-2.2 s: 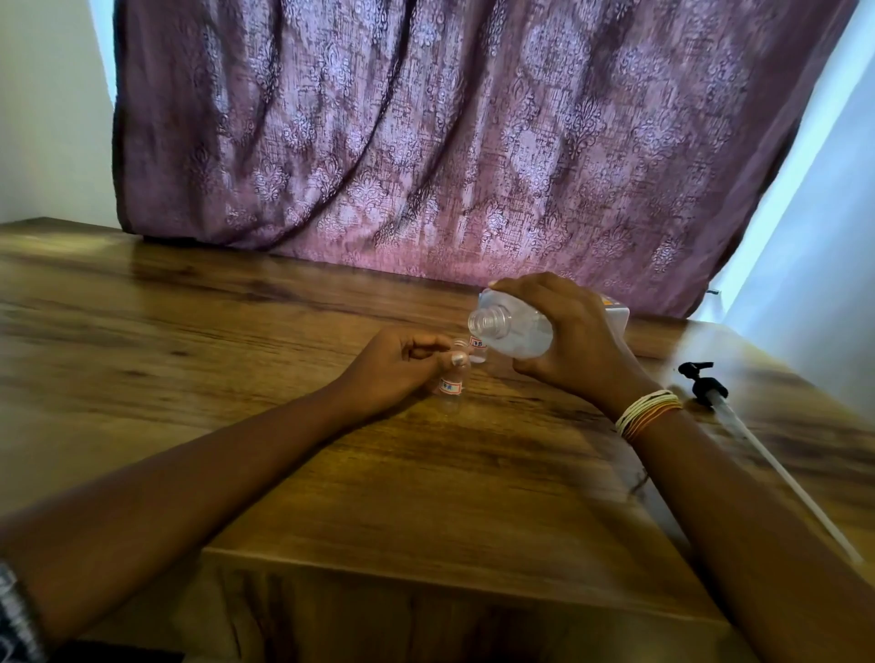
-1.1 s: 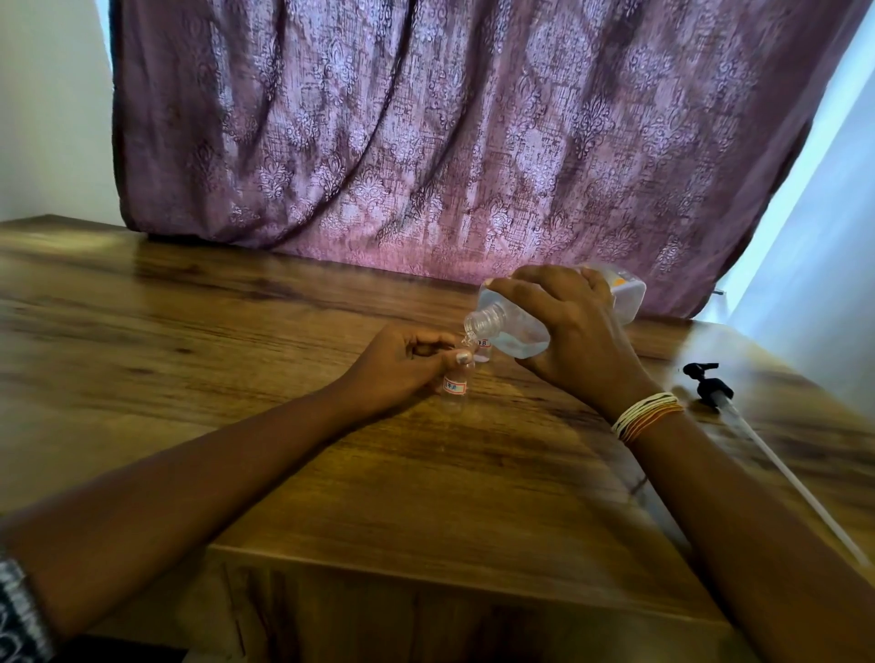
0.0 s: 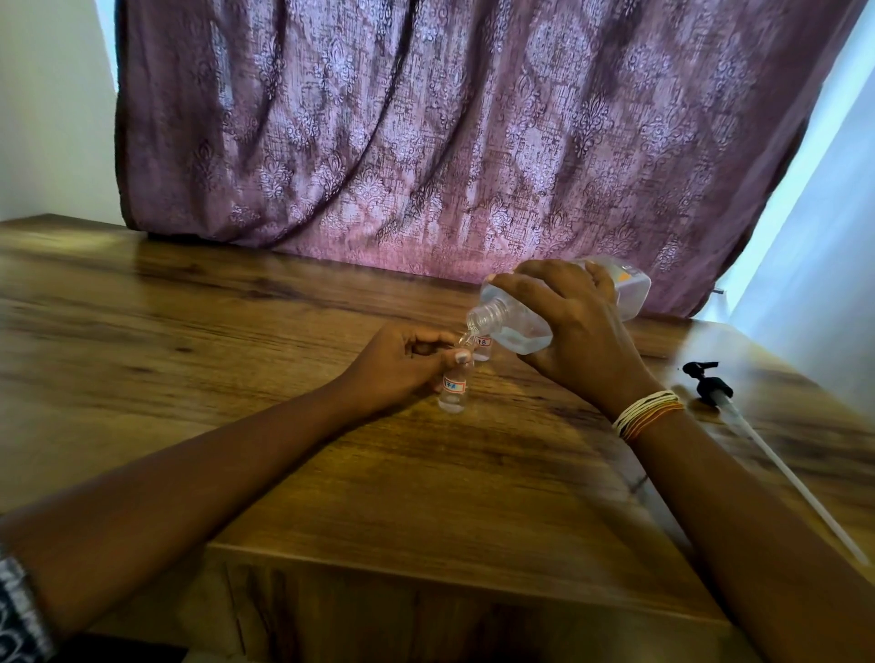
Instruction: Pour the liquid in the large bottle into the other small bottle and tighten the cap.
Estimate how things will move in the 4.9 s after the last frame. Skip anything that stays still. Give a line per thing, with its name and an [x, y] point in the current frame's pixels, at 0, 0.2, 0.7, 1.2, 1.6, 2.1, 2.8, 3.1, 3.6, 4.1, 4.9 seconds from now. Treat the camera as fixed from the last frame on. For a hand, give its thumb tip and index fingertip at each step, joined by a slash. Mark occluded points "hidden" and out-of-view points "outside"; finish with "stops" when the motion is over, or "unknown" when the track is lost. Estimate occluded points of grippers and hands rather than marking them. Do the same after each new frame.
large clear labeled bottle: [561, 303] [561, 303] [562, 302] [563, 301] [565, 301] [565, 301] [549, 312] [564, 299] [596, 308] [597, 303] [601, 292]
left hand: [464, 355]/[475, 349] [464, 354]/[475, 348] [464, 355]/[475, 349] [462, 356]/[475, 350] [465, 356]/[477, 349] [463, 356]/[474, 349] [461, 355]/[472, 346] [461, 355]/[473, 345] [461, 357]/[472, 346] [461, 356]/[473, 349] [454, 394]/[464, 360]
right hand: [497, 328]/[500, 280] [498, 327]/[501, 277] [499, 327]/[500, 278] [498, 326]/[501, 278] [501, 325]/[502, 278] [500, 327]/[502, 277] [501, 345]/[502, 271] [533, 310]/[580, 242] [602, 276]/[619, 263] [575, 350]/[588, 316] [470, 348]/[454, 330]

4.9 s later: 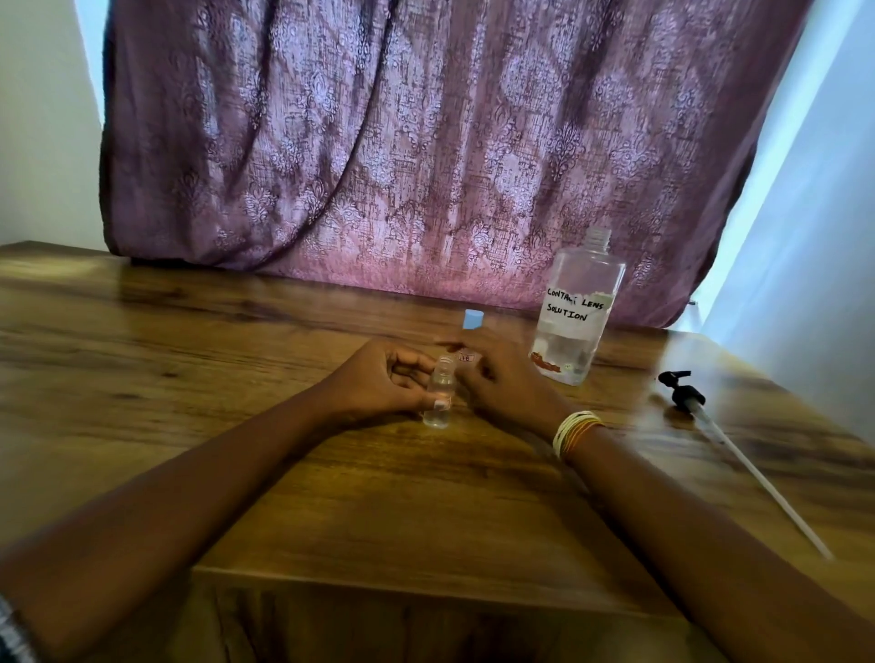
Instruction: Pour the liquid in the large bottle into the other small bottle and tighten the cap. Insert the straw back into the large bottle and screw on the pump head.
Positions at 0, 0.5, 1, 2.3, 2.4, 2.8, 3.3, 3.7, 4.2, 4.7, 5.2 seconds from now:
small clear bottle: [440, 395] [440, 395] [442, 396] [447, 397] [446, 396] [447, 396] [445, 397] [445, 397] [443, 390] [440, 358] hidden
small light blue cap: hidden [482, 358] [459, 351] [457, 353] [457, 354] [457, 353] [454, 358] [451, 357] [451, 353] [445, 325] [447, 324]
black pump head with straw: [690, 402] [690, 402] [690, 402] [690, 402] [690, 402] [690, 402] [690, 402] [690, 402] [690, 402] [690, 402] [664, 389]
left hand: [440, 410]/[448, 376] [438, 408]/[447, 377] [443, 401]/[450, 378] [452, 400]/[458, 380] [452, 401]/[458, 383] [450, 403]/[454, 385] [451, 402]/[452, 383] [450, 403]/[453, 384] [442, 391]/[449, 370] [442, 363]/[432, 334] [501, 349]/[494, 325]
right hand: [454, 365]/[438, 347] [471, 376]/[478, 348] [462, 360]/[447, 332] [445, 367]/[452, 320] [444, 375]/[454, 309] [446, 370]/[456, 308] [456, 371]/[460, 299] [450, 369]/[447, 309] [444, 385]/[449, 339] [469, 394]/[460, 386] [627, 371]/[637, 372]

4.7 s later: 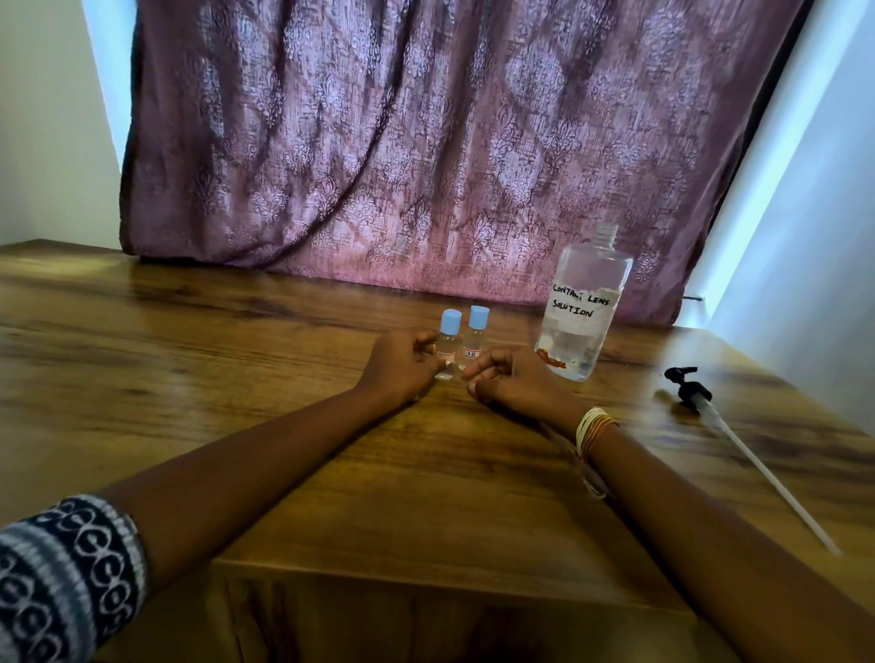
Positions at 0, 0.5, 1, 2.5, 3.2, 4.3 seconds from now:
large clear labeled bottle: [581, 308] [581, 308] [583, 308] [537, 338] stops
black pump head with straw: [697, 399] [668, 386] [644, 375] [716, 128] outside [580, 192]
left hand: [447, 358]/[438, 330] [506, 344]/[500, 320] [614, 279]/[552, 236] [569, 255]/[563, 249] [570, 254]/[555, 259] [575, 250]/[568, 256]
right hand: [474, 390]/[465, 381] [633, 367]/[643, 368] [644, 374]/[662, 365] [707, 117]/[704, 116] outside [538, 223]/[560, 204]

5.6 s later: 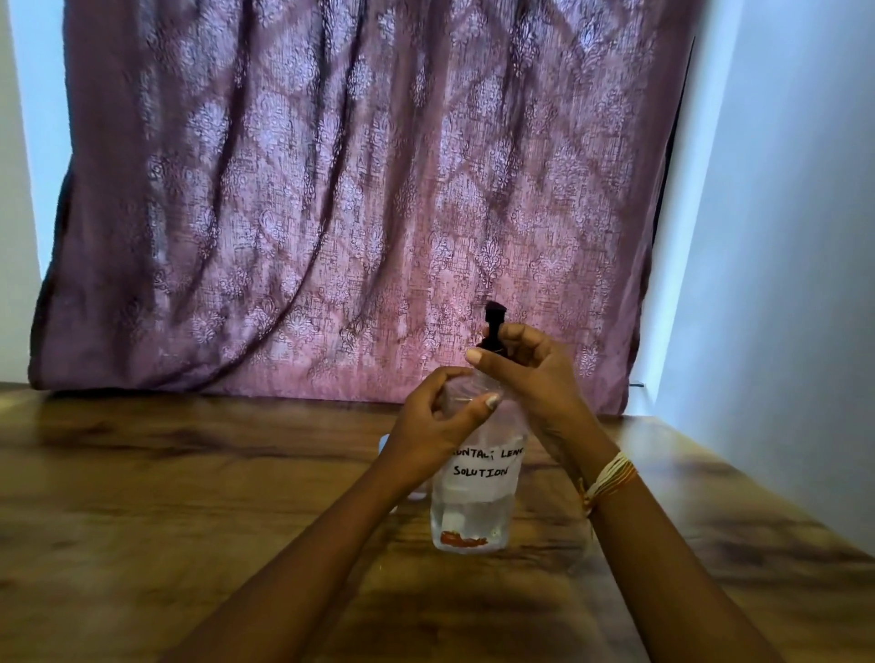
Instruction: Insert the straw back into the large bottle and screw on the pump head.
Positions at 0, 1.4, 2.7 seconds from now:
left hand: [501, 398]/[483, 378] [497, 401]/[481, 382] [417, 458]/[386, 412]
right hand: [470, 361]/[481, 339] [473, 371]/[484, 347] [475, 500]/[479, 451]

